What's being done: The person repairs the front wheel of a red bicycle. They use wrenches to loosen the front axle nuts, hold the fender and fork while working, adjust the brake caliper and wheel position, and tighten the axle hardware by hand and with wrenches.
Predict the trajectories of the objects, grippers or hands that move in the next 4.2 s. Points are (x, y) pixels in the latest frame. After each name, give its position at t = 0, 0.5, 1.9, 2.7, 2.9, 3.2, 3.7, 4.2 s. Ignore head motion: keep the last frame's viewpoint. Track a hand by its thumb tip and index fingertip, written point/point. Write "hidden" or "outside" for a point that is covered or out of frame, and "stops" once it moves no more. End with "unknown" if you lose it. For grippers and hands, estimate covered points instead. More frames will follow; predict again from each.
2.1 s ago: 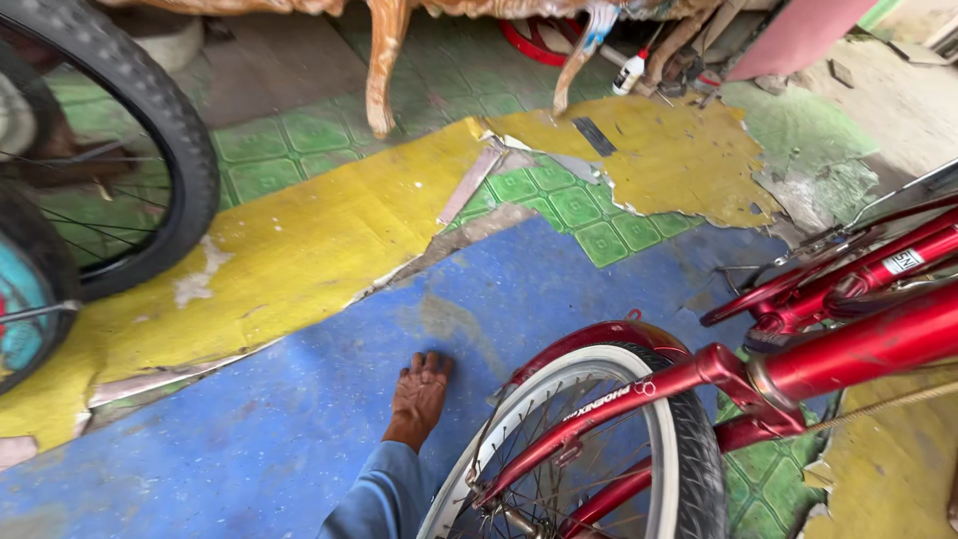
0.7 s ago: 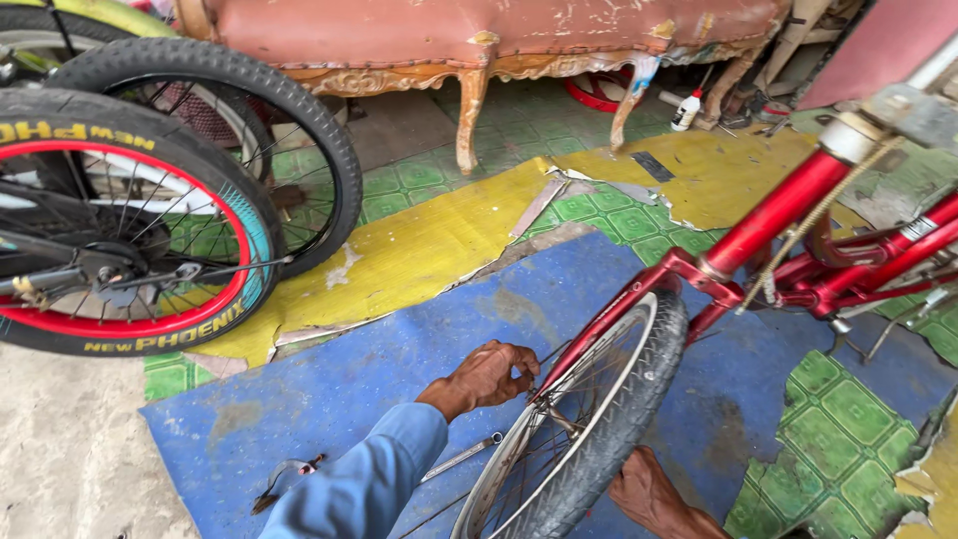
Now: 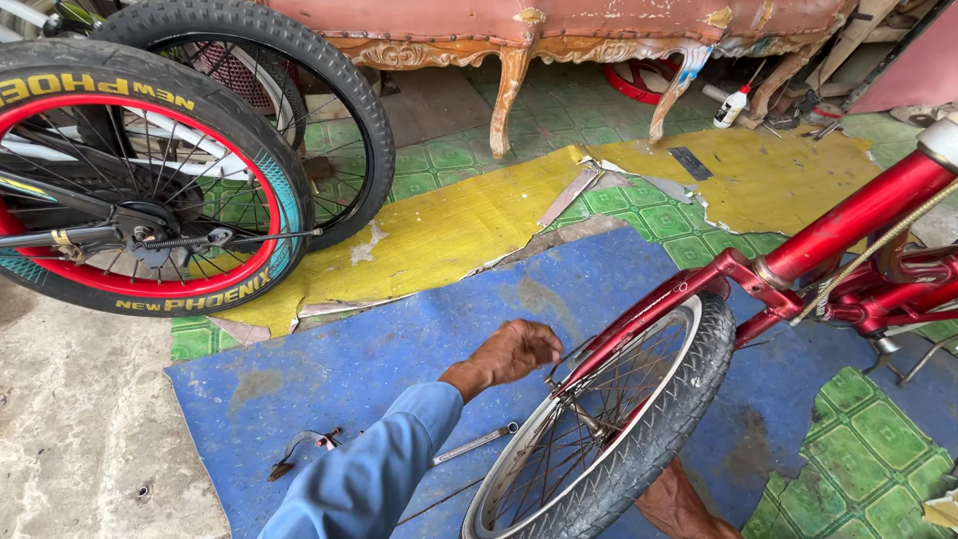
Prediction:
left hand: (555, 356)/(563, 353) (557, 355)/(557, 355) (541, 380)/(552, 376) (546, 378)/(554, 374) (546, 380)/(557, 375) (553, 376)/(554, 376) (551, 388)/(550, 382) (551, 392)/(545, 385)
right hand: (637, 436)/(608, 423) (627, 442)/(606, 430) (617, 468)/(613, 444) (619, 467)/(622, 427) (620, 465)/(623, 423) (616, 466)/(609, 438) (614, 463)/(608, 449) (612, 463)/(598, 458)

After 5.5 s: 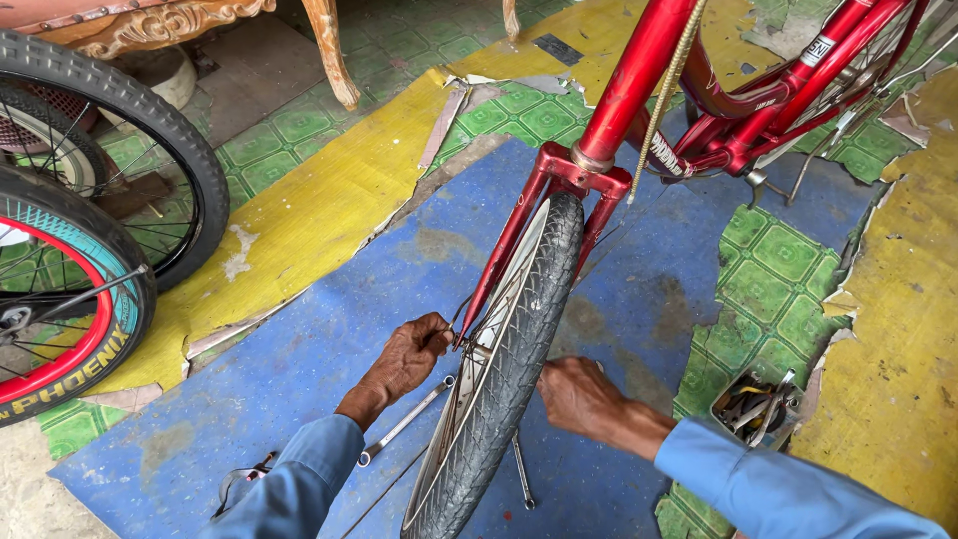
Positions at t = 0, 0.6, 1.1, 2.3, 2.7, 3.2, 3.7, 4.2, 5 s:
long silver ring wrench: (407, 421) (407, 421) (407, 421) (407, 421) (407, 421) (407, 421) (407, 421) (416, 403) hidden
left hand: (457, 329)/(449, 345) (455, 330)/(448, 345) (455, 330)/(448, 344) (455, 332)/(446, 347) (455, 332)/(447, 347) (456, 333)/(449, 346) (443, 340)/(456, 343) (398, 426)/(400, 419) outside
right hand: (547, 386)/(545, 390) (531, 380)/(526, 392) (545, 380)/(538, 390) (530, 378)/(534, 394) (551, 395)/(542, 372) (535, 371)/(526, 393) (546, 359)/(531, 386) (547, 396)/(548, 407) (521, 500)/(529, 496)

